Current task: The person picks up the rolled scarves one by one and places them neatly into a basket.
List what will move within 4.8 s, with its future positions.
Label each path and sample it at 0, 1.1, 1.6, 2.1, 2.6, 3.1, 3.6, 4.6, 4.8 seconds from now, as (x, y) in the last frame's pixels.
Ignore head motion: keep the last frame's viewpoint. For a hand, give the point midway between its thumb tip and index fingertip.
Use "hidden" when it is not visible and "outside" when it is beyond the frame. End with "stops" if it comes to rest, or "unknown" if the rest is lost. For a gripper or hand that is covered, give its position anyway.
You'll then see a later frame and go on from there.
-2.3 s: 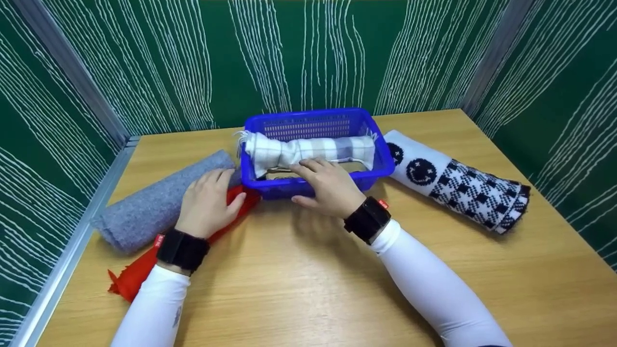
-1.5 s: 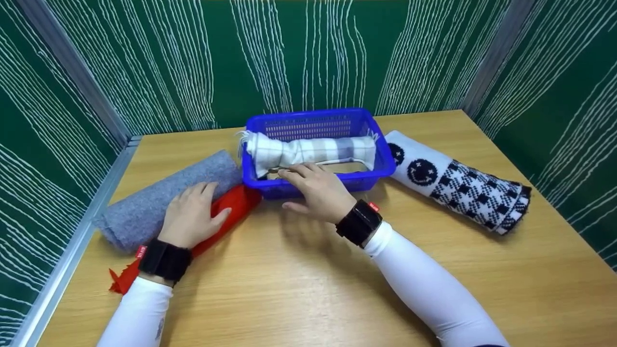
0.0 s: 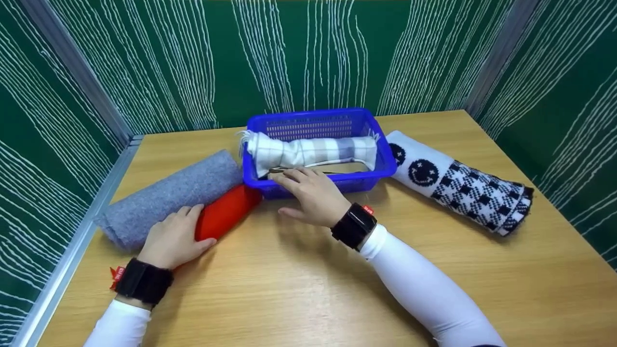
red rolled scarf: (204, 227) (204, 227) (197, 235) (198, 232) (199, 230) (200, 231) (209, 237) (220, 238) (220, 237)
left hand: (221, 220) (200, 242) (191, 247) (186, 245) (186, 242) (188, 243) (192, 245) (198, 244) (198, 245)
right hand: (286, 191) (284, 197) (280, 203) (279, 207) (277, 211) (274, 216) (272, 221) (273, 228) (272, 228)

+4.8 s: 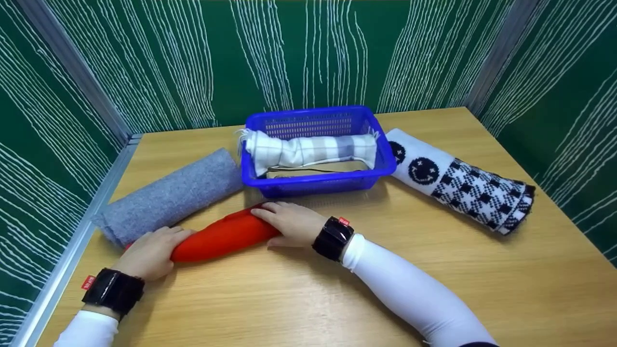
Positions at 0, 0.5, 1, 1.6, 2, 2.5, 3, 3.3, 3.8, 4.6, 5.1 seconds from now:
red rolled scarf: (217, 238) (214, 239) (214, 239) (214, 239) (213, 239) (214, 237) (215, 235) (216, 231) (220, 223) (226, 214) (231, 206)
left hand: (197, 244) (194, 246) (190, 249) (188, 252) (187, 252) (189, 247) (188, 243) (189, 238) (195, 232) (196, 223) (200, 215)
right hand: (271, 227) (271, 224) (269, 223) (272, 223) (274, 226) (277, 225) (278, 223) (280, 220) (285, 214) (291, 204) (292, 197)

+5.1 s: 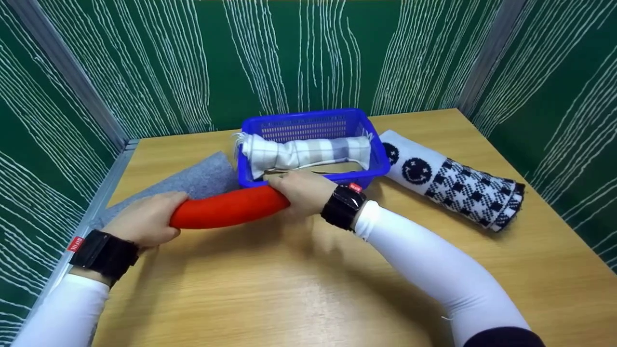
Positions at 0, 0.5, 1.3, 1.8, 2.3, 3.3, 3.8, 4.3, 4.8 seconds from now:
red rolled scarf: (228, 208) (235, 204) (241, 195) (246, 189) (252, 183) (266, 172) (273, 164) (281, 156) (290, 149)
left hand: (197, 218) (202, 213) (209, 203) (214, 198) (216, 190) (231, 177) (236, 170) (246, 160) (254, 152)
right hand: (288, 199) (295, 196) (303, 187) (311, 183) (316, 178) (328, 168) (335, 161) (342, 153) (351, 147)

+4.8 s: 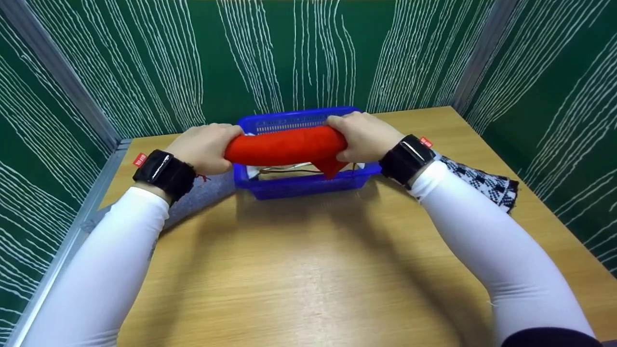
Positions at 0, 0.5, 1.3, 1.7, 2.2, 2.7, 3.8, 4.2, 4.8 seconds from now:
red rolled scarf: (285, 147) (298, 138) (312, 136) (316, 136) (321, 137) (319, 146) (315, 156) stops
left hand: (249, 151) (263, 143) (279, 142) (282, 144) (288, 145) (290, 153) (293, 160) stops
right hand: (347, 145) (360, 137) (373, 134) (376, 132) (380, 132) (375, 141) (371, 151) (372, 153) (366, 154)

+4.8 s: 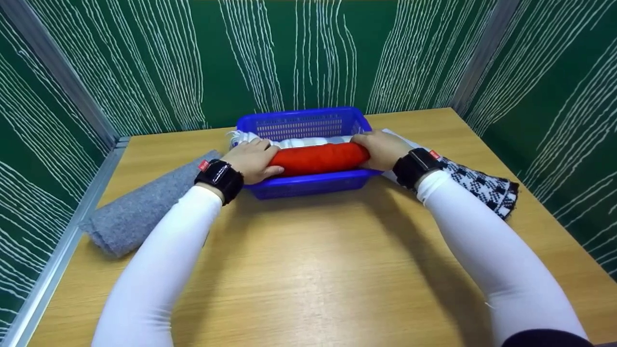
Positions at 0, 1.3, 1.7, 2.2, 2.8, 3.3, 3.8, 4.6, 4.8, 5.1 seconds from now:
right hand: (367, 155) (359, 152) (357, 150) (357, 152) (358, 153) (358, 153) (358, 153) (354, 151) (352, 149) (347, 149)

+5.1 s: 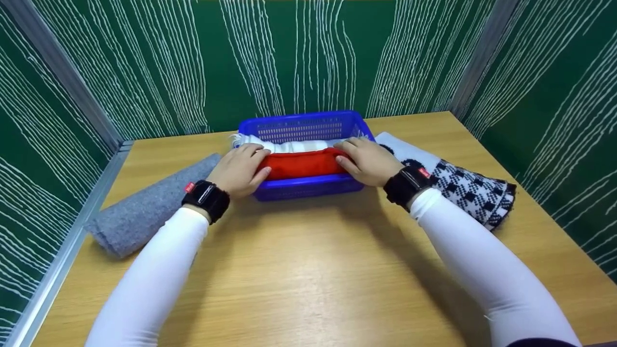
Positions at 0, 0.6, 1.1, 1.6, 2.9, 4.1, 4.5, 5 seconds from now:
left hand: (283, 158) (270, 159) (256, 161) (244, 164) (217, 177) (192, 195) (181, 199) (170, 205)
right hand: (347, 151) (336, 155) (325, 160) (319, 168) (306, 183) (296, 189) (293, 193) (291, 195)

